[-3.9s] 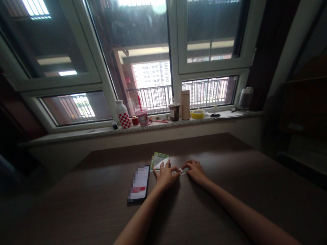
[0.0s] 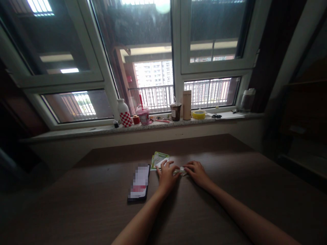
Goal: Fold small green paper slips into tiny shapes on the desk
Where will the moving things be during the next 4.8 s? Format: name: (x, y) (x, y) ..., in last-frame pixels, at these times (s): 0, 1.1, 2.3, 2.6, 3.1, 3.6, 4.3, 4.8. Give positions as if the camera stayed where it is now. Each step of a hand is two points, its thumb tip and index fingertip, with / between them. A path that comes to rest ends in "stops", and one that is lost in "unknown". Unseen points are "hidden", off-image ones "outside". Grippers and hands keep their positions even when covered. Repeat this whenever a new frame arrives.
right hand: (185, 168)/(183, 167) (186, 171)/(183, 172) (184, 174)/(183, 174) (183, 173)/(183, 173) (184, 172)/(185, 172) stops

